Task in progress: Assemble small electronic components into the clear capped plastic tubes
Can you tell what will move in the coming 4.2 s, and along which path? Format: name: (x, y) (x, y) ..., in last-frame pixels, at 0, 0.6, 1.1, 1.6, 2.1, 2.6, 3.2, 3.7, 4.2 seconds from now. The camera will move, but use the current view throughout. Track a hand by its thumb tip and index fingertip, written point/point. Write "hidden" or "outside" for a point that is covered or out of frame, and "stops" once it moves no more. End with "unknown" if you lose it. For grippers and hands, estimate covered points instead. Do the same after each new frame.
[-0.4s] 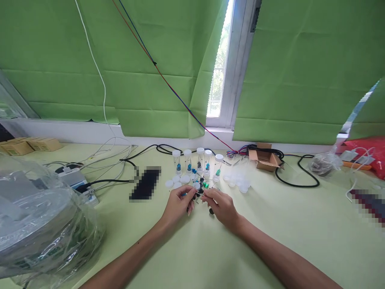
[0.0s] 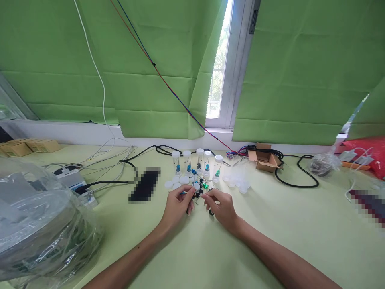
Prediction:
left hand: (196, 188)/(196, 193) (197, 189)/(198, 194) (198, 189)/(199, 196) (198, 190)/(199, 198) stops
right hand: (203, 195)/(206, 203) (201, 195)/(204, 203) (201, 195)/(200, 197) (202, 192)/(196, 197) (204, 194)/(204, 202) (207, 195)/(203, 205) (208, 195)/(203, 201) (205, 198)/(196, 199) (200, 204)/(198, 202)

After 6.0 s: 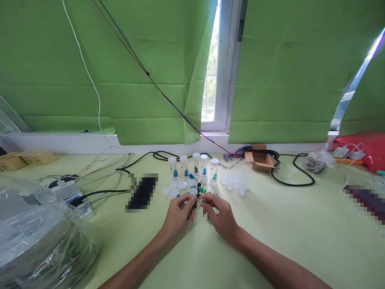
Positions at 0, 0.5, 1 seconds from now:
right hand: (203, 203)/(200, 201) (202, 204)/(202, 208) (203, 203)/(202, 208)

